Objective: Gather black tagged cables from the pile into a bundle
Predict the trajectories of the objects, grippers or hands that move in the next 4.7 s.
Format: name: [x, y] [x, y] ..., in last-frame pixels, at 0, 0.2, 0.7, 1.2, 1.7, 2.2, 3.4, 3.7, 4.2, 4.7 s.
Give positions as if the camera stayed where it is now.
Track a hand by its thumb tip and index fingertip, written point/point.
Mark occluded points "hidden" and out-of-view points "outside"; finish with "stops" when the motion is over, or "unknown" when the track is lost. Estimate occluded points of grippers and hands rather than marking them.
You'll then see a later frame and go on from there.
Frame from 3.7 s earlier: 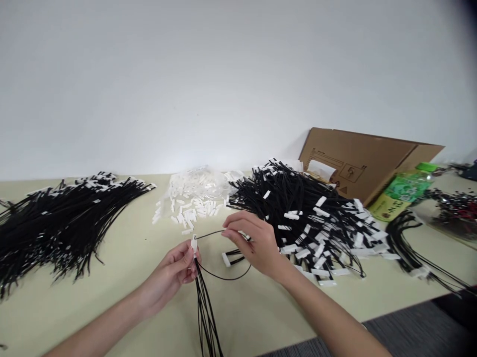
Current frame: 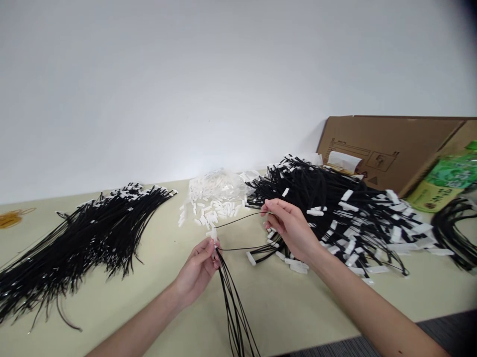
left hand: [216, 241]/[218, 247] [216, 242]/[219, 247] [219, 247]/[219, 251] [218, 246]/[219, 251] [217, 246]/[220, 249] [219, 243]/[221, 248] [224, 243]/[227, 252] [219, 239]/[222, 246] [207, 231]/[209, 235] [224, 245]/[225, 252]
right hand: [268, 202]/[263, 212] [267, 205]/[264, 212] [260, 220]/[259, 222] [260, 219]/[260, 223] [260, 217]/[261, 222] [261, 211]/[259, 215] [242, 242]/[239, 243] [245, 234]/[243, 236] [279, 199]/[274, 198] [243, 243]/[237, 239]

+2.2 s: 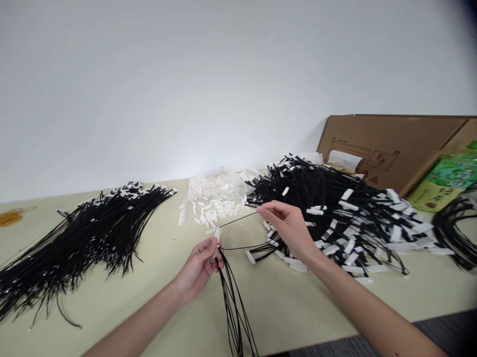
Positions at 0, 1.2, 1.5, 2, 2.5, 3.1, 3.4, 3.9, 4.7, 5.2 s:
black cable bundle with white connectors: [225, 268] [229, 273] [226, 271] [217, 268] [227, 275] [228, 276] [229, 277] [232, 281] [229, 279] [232, 283]
left hand: [218, 242]/[221, 247] [223, 242]/[227, 250] [218, 238]/[222, 245] [206, 230]/[209, 234] [224, 243]/[225, 251] [225, 244]/[226, 252] [226, 245]/[226, 254] [231, 250]/[230, 263] [225, 242]/[227, 250] [230, 248]/[232, 257]
right hand: [260, 210]/[258, 214] [242, 240]/[238, 241] [245, 233]/[242, 235] [279, 197]/[274, 197] [242, 241]/[236, 238] [242, 245]/[237, 241] [244, 244]/[238, 241] [241, 246]/[240, 246] [235, 259]/[232, 257] [236, 265]/[235, 265]

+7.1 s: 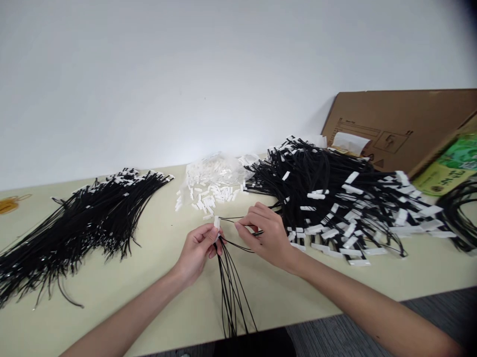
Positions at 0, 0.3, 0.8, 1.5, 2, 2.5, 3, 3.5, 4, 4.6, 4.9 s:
left hand: [220, 228]/[223, 236] [221, 228]/[223, 235] [222, 230]/[224, 240] [228, 236]/[227, 247] [215, 225]/[219, 231] [217, 227]/[220, 232] [215, 225]/[218, 229] [218, 227]/[221, 234] [220, 228]/[222, 236] [231, 240]/[230, 252] [221, 229]/[225, 236]
right hand: [240, 224]/[242, 231] [240, 225]/[242, 232] [237, 228]/[240, 231] [235, 235]/[240, 240] [231, 243]/[224, 236] [230, 248]/[227, 248] [268, 192]/[262, 196] [240, 226]/[239, 225] [241, 226]/[241, 229] [238, 234]/[238, 239] [233, 239]/[222, 233]

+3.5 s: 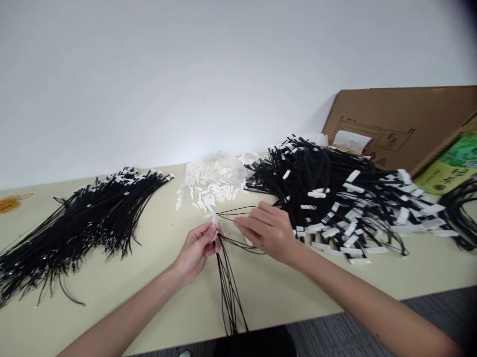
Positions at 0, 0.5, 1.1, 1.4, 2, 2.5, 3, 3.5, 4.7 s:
black cable bundle with white connectors: [224, 256] [225, 257] [230, 266] [224, 260] [225, 262] [225, 257] [223, 255] stops
left hand: [218, 226]/[221, 233] [220, 228]/[222, 235] [231, 239]/[230, 251] [221, 228]/[225, 235] [223, 229]/[227, 235] [218, 228]/[222, 234] [217, 226]/[221, 232] stops
right hand: [240, 225]/[238, 224] [240, 225]/[241, 228] [237, 233]/[238, 238] [233, 238]/[222, 232] [232, 248]/[230, 248] [285, 172]/[282, 170] [239, 225]/[242, 228] stops

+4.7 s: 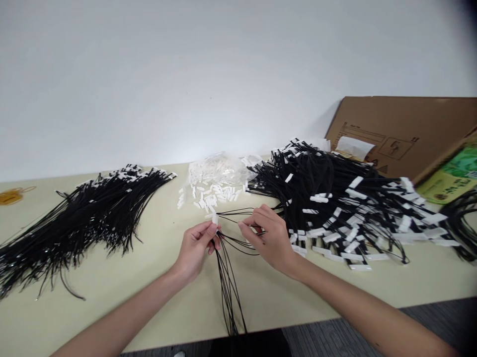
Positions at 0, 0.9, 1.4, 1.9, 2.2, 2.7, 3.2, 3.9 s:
black cable bundle with white connectors: [225, 254] [225, 255] [228, 260] [230, 262] [233, 266] [223, 256] [224, 251] [221, 248]
left hand: [218, 224]/[222, 231] [220, 226]/[223, 232] [224, 231]/[224, 242] [227, 234]/[227, 244] [231, 239]/[229, 251] [218, 224]/[221, 230] [217, 223]/[221, 230] [213, 222]/[217, 227]
right hand: [243, 223]/[247, 232] [243, 225]/[245, 230] [242, 229]/[241, 227] [238, 236]/[242, 238] [239, 235]/[247, 241] [234, 250]/[224, 251] [271, 193]/[270, 197] [253, 221]/[252, 221]

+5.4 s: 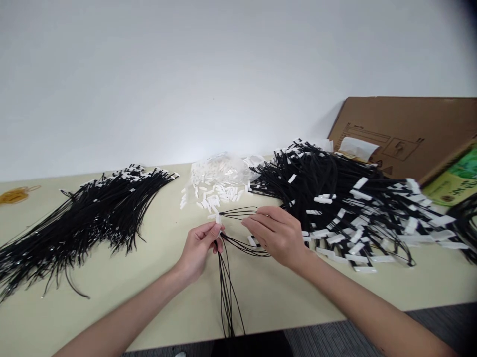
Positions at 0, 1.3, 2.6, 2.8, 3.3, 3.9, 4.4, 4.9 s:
black cable bundle with white connectors: [228, 252] [234, 260] [239, 266] [239, 266] [239, 266] [229, 254] [234, 246] [231, 247]
left hand: [222, 225]/[225, 233] [231, 233]/[229, 248] [233, 239]/[233, 252] [233, 239]/[234, 252] [234, 241]/[234, 254] [224, 227]/[227, 234] stops
right hand: [251, 224]/[247, 223] [242, 231]/[244, 234] [244, 236]/[244, 241] [246, 234]/[242, 242] [244, 235]/[245, 240] [236, 258]/[225, 258] [286, 186]/[278, 185] [257, 217]/[257, 218]

